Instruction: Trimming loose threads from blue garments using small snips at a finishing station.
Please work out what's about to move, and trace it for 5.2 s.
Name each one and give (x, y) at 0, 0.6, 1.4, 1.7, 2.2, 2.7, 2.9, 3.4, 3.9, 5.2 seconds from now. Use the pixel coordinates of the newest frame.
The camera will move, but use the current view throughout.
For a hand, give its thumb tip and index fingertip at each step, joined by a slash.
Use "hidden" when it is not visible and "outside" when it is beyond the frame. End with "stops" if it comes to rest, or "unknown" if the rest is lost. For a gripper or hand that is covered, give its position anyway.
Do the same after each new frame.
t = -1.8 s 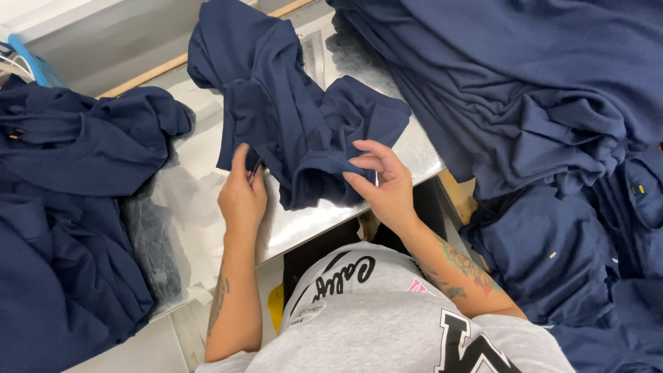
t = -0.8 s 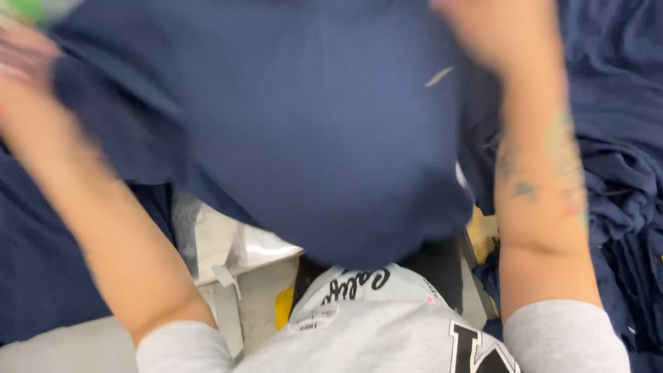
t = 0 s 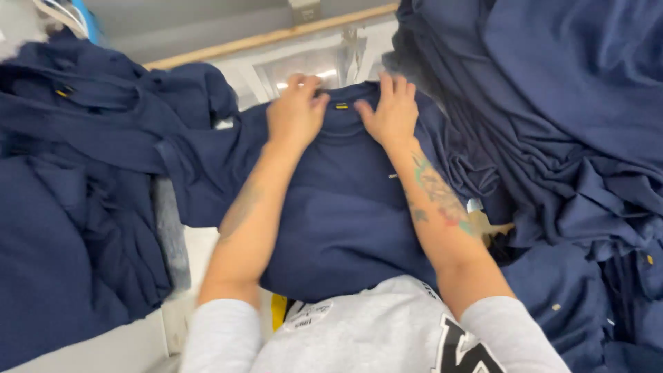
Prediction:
navy blue T-shirt: (337, 197) (349, 205) (356, 221) (357, 222) (358, 230) (358, 232) (360, 231) stops
pink-handled thread snips: (318, 93) (301, 89) (360, 148) (366, 151) (373, 166) (386, 170) (367, 163) (364, 162) (373, 168) (357, 172)
left hand: (322, 101)/(316, 91) (310, 97)/(314, 89) (380, 158)/(388, 138) (379, 157)/(385, 152) (377, 155)/(381, 156) (382, 162)/(378, 156) (376, 159)/(375, 157) (365, 166)/(370, 143) (373, 172)/(381, 155) (371, 170)/(375, 165)
right hand: (363, 105)/(385, 76) (422, 120)/(405, 125) (402, 151)/(391, 158) (387, 160)/(397, 140) (390, 157)/(392, 151) (390, 160)/(389, 153) (386, 159)/(387, 155) (380, 160)/(383, 157) (378, 164)/(381, 160) (386, 168)/(390, 163)

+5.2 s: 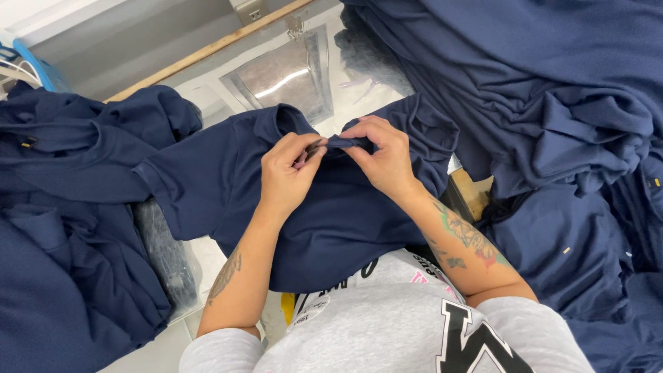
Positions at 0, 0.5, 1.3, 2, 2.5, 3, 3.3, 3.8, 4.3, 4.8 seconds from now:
navy blue T-shirt: (326, 205) (324, 208) (325, 209) (325, 209) (326, 210) (326, 210) (326, 211) (326, 212) (328, 213) (337, 218)
pink-handled thread snips: (310, 152) (301, 151) (297, 134) (303, 135) (301, 133) (300, 133) (304, 137) (307, 144) (311, 147) (323, 169)
left hand: (324, 148)/(325, 142) (327, 153)/(320, 130) (326, 144)/(323, 117) (328, 142)/(327, 116) (328, 139)/(325, 114) (329, 139)/(327, 121) (330, 138)/(332, 132) (337, 149)/(334, 138) (335, 148)/(332, 139) (336, 156)/(340, 152)
right hand: (341, 143)/(342, 136) (338, 151)/(351, 123) (345, 136)/(337, 135) (344, 139)/(337, 141) (345, 139)/(340, 145) (347, 137)/(334, 137) (332, 161)/(343, 125) (345, 150)/(340, 140) (342, 152)/(342, 142) (347, 142)/(353, 142)

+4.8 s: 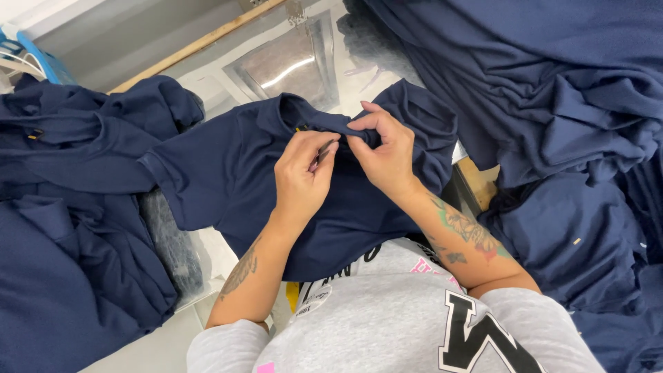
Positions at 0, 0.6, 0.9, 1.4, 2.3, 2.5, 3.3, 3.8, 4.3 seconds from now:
navy blue T-shirt: (337, 205) (340, 208) (341, 208) (340, 209) (341, 208) (341, 208) (341, 208) (319, 188) (303, 170)
pink-handled thread snips: (321, 155) (323, 146) (325, 152) (328, 149) (323, 148) (330, 147) (328, 148) (227, 161) (157, 171)
left hand: (335, 141)/(338, 137) (338, 136)/(337, 134) (338, 138)/(340, 140) (342, 137)/(343, 132) (338, 135)/(339, 135) (341, 134)/(343, 133) (342, 136)/(345, 133) (254, 127)/(253, 123) (166, 175)/(158, 178)
right hand: (347, 128)/(353, 128) (352, 128)/(352, 132) (351, 129)/(354, 129) (352, 128)/(356, 129) (348, 128)/(355, 127) (349, 129)/(354, 128) (352, 127)/(356, 127) (366, 94)/(371, 94) (330, 72)/(326, 59)

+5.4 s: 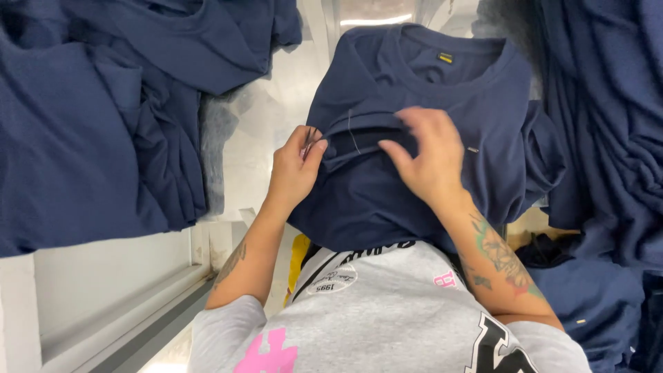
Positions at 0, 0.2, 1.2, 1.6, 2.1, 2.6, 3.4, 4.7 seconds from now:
navy blue T-shirt: (394, 161) (382, 190) (377, 182) (374, 181) (378, 172) (381, 168) stops
pink-handled thread snips: (308, 144) (310, 149) (283, 148) (294, 151) (336, 141) (348, 138) (346, 138) (306, 135)
left hand: (325, 144)/(321, 139) (329, 147)/(326, 144) (285, 131)/(298, 117) (298, 131)/(304, 131) (334, 150)/(335, 120) (341, 143)/(348, 124) (343, 136)/(351, 120) (333, 137)/(314, 110)
right hand: (383, 141)/(401, 112) (356, 139)/(366, 137) (389, 131)/(377, 136) (398, 122)/(385, 115) (383, 127)/(396, 136) (382, 126)/(391, 134) (384, 123)/(392, 132) (385, 122)/(394, 126)

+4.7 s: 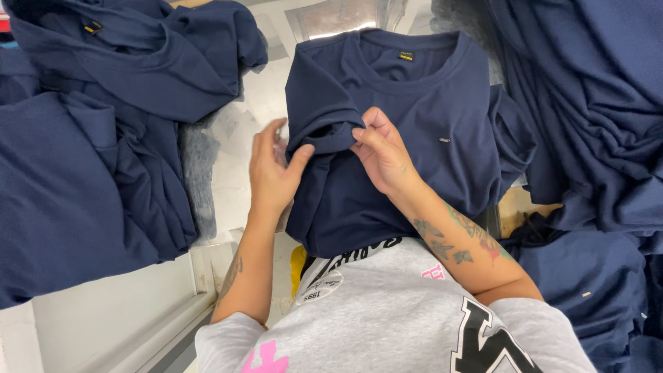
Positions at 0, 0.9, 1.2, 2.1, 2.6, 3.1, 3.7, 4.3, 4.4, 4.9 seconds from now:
navy blue T-shirt: (360, 171) (369, 168) (365, 149) (330, 153) (319, 147) (386, 171) (369, 154) (386, 155) (385, 154) (403, 154)
pink-handled thread snips: (281, 148) (216, 125) (170, 139) (383, 163) (370, 131) (367, 95) (315, 45) (347, 78) (348, 78) (368, 26)
left hand: (308, 146)/(286, 123) (236, 122)/(237, 108) (198, 132)/(199, 121) (415, 175)/(405, 148) (397, 150)/(396, 138) (398, 108)/(397, 93) (324, 49)/(326, 45) (344, 47)/(349, 56) (343, 46)/(348, 57) (368, 26)/(380, 47)
right hand: (353, 126)/(363, 128) (366, 123)/(350, 118) (491, 134)/(517, 109) (410, 188)/(413, 190) (428, 209)/(434, 193) (503, 88)/(491, 78) (415, 29)/(407, 36) (430, 44)/(430, 18) (430, 40)/(426, 32) (430, 47)/(433, 44)

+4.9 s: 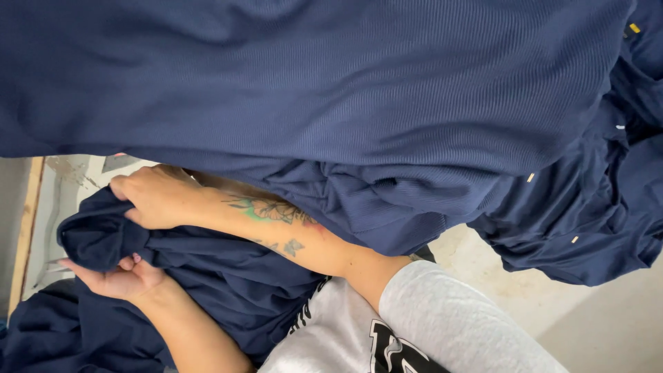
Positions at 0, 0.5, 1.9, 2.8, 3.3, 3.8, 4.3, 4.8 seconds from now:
navy blue T-shirt: (223, 280) (221, 276) (213, 260) (146, 331) (169, 321) (164, 314) stops
pink-handled thread snips: (62, 265) (77, 260) (84, 258) (77, 285) (82, 277) (73, 267) (82, 264) (85, 262)
left hand: (64, 262)/(101, 247) (84, 248)/(61, 234) (94, 249)/(77, 235) (76, 277)/(72, 268) (87, 277)/(58, 266) (81, 274)/(60, 264) (88, 271)/(66, 260) (89, 264)/(62, 258)
right hand: (125, 214)/(129, 201) (86, 162)/(78, 177) (134, 152)/(122, 151) (84, 243)/(35, 213) (103, 242)/(97, 235) (105, 246)/(96, 241) stops

